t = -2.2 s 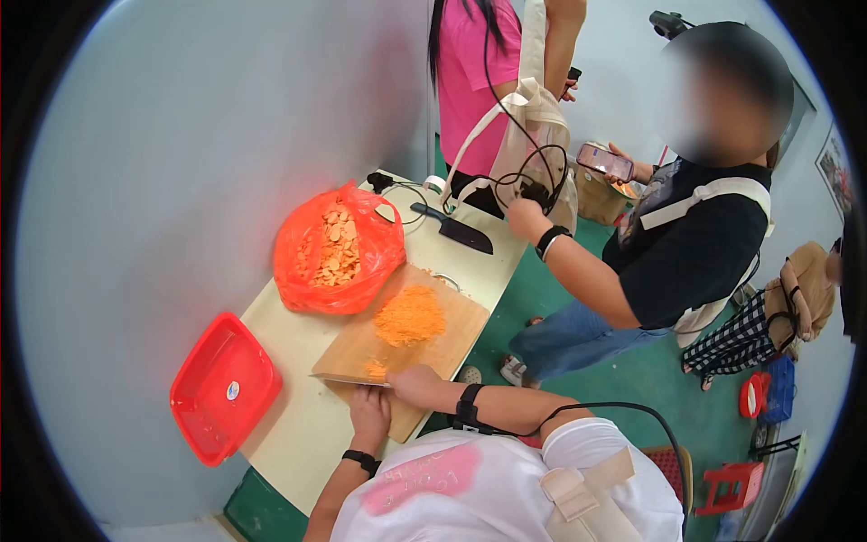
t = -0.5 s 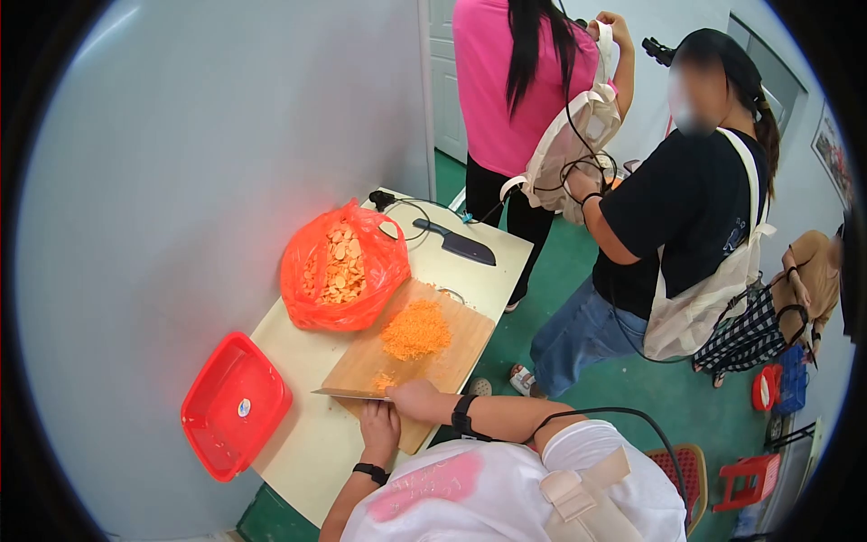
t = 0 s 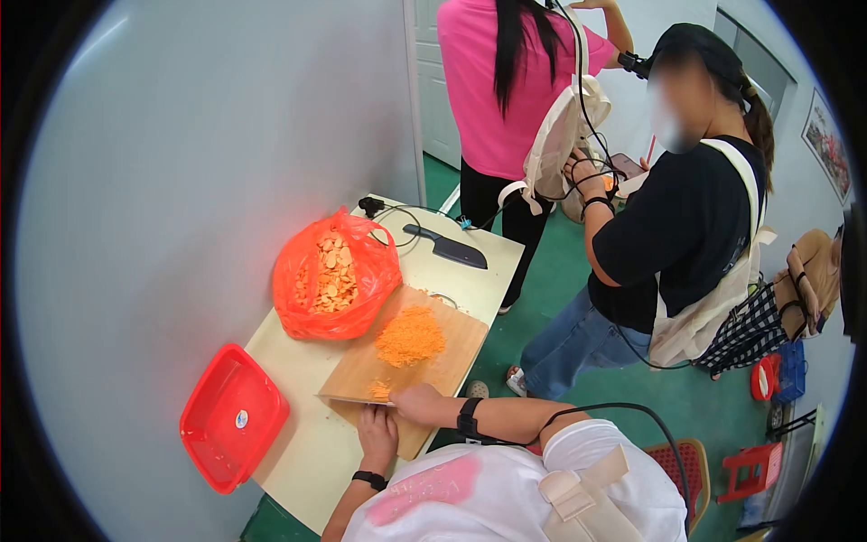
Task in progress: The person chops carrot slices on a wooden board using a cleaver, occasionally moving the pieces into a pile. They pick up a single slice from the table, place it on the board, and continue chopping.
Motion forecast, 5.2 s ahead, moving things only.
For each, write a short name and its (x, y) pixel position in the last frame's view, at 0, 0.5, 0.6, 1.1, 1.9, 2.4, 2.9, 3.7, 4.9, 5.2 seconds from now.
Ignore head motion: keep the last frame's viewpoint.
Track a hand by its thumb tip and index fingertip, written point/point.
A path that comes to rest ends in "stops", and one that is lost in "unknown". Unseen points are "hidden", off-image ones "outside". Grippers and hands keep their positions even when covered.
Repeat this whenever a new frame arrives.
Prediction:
steel cleaver: (356, 400) (353, 401) (354, 403) (356, 402) (353, 397) (356, 400) (356, 397) (355, 396) (368, 360) (375, 352)
left hand: (388, 417)/(383, 406) (388, 418)/(383, 406) (388, 419)/(383, 406) (389, 418)/(383, 406) (390, 417)/(384, 405) (389, 416)/(384, 408) (389, 417)/(384, 406) (391, 416)/(386, 405) (379, 410)/(375, 395) (375, 397)/(374, 376)
right hand: (400, 409)/(402, 405) (397, 406)/(399, 405) (397, 408)/(399, 405) (401, 409)/(401, 406) (397, 405)/(399, 404) (400, 408)/(402, 407) (396, 404)/(398, 405) (393, 403)/(395, 403) (412, 384)/(414, 378) (417, 375)/(420, 370)

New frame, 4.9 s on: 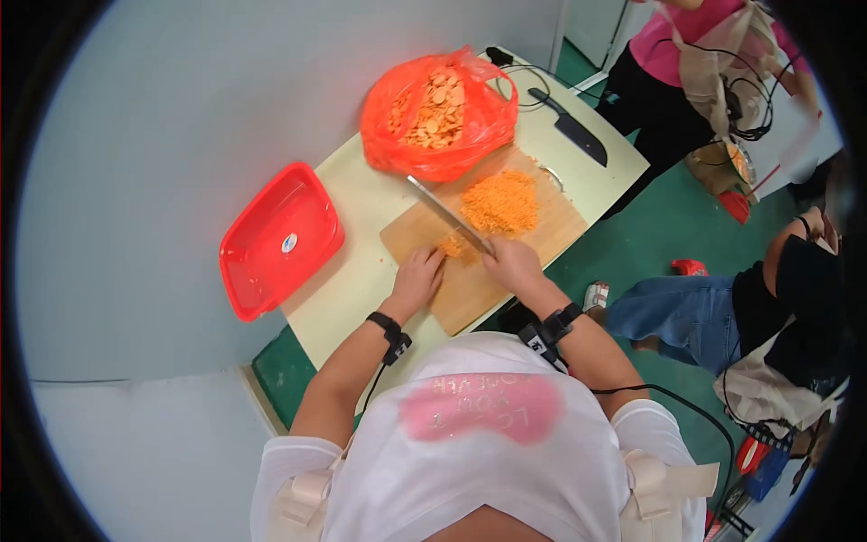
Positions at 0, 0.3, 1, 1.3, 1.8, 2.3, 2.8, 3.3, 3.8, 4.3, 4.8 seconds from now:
steel cleaver: (448, 214) (459, 208) (455, 214) (452, 216) (447, 226) (426, 217) (424, 223) (450, 208) (453, 203) (460, 213) (447, 212)
small bunch of carrot slices: (450, 248) (449, 248) (452, 246) (452, 243) (451, 243) (447, 240) (450, 239) (451, 242) (459, 230) (446, 245) (446, 241)
left hand: (439, 271)/(441, 253) (441, 256)/(448, 233) (453, 249)/(450, 244) (456, 251)/(447, 244) (455, 249)/(449, 239) (452, 247)/(450, 241) (453, 248)/(449, 240) (454, 249)/(447, 238) (452, 233)/(454, 226) (442, 227)/(443, 223) (439, 235)/(434, 232)
right hand: (486, 257)/(491, 251) (495, 250)/(500, 245) (490, 251)/(498, 250) (488, 254)/(495, 252) (477, 256)/(486, 255) (466, 251)/(471, 250) (463, 254)/(469, 254) (482, 250)/(488, 244) (487, 253)/(493, 246) (490, 257)/(498, 255) (482, 253)/(489, 249)

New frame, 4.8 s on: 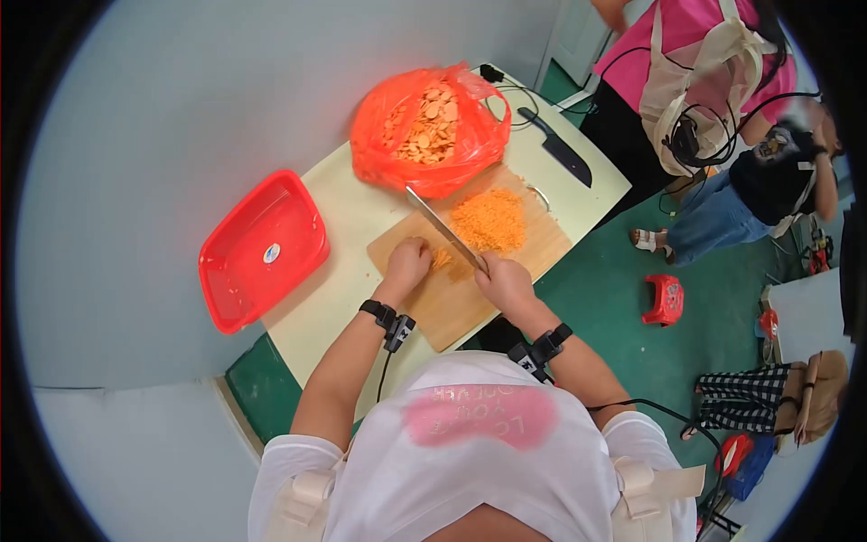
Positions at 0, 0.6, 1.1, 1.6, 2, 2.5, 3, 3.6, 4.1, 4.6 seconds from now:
steel cleaver: (444, 229) (428, 241) (420, 236) stops
left hand: (430, 252)/(425, 248) (439, 259)/(437, 252) (441, 261)/(440, 253) (441, 262)/(440, 253) (439, 264)/(438, 258) (442, 268)/(439, 259) (441, 267)/(438, 260) (442, 265)/(440, 260) stops
right hand: (479, 271)/(484, 266) (461, 273)/(469, 271) (453, 266)/(459, 264) (449, 265)/(455, 263) (453, 270)/(457, 268) (447, 268)/(451, 266) (448, 268)/(454, 266) (454, 266)/(456, 265) stops

